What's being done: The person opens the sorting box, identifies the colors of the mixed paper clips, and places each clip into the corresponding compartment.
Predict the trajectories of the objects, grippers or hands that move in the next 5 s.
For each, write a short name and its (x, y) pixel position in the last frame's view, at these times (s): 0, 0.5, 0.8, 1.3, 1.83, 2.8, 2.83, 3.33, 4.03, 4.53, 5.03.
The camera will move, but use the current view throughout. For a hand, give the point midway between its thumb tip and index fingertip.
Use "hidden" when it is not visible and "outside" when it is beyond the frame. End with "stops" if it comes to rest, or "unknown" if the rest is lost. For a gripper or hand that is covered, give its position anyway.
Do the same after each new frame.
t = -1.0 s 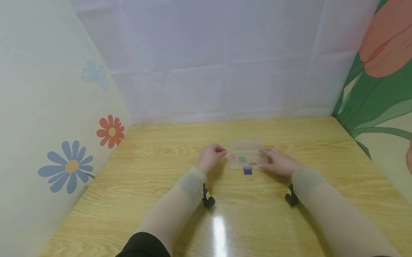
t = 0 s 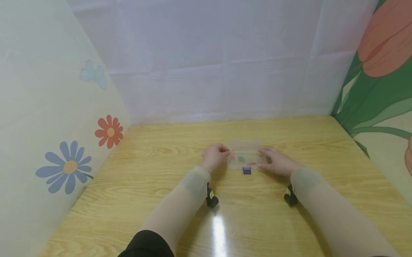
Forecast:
left hand: (223, 152) (224, 153) (224, 153) (226, 154) (224, 153) (209, 148) (208, 148) (206, 155) stops

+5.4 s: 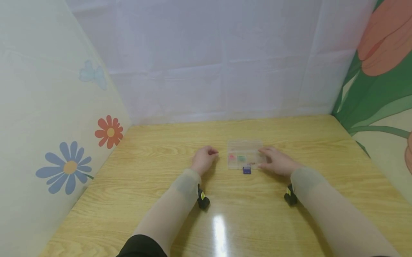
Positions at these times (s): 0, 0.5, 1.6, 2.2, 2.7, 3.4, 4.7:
yellow paper clip: (219, 153) (221, 152) (230, 152) (236, 152) (239, 152) (245, 152) (251, 155)
left hand: (211, 154) (214, 153) (222, 153) (228, 153) (231, 152) (237, 151) (244, 154)

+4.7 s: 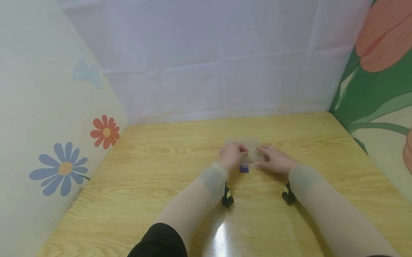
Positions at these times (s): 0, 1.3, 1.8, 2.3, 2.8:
clear plastic sorting box with blue latch: (245, 155) (245, 155) (245, 155) (240, 155) (230, 156)
left hand: (241, 153) (225, 151) (226, 155) (221, 156) (213, 157)
right hand: (249, 155) (249, 155) (249, 155) (245, 156) (235, 157)

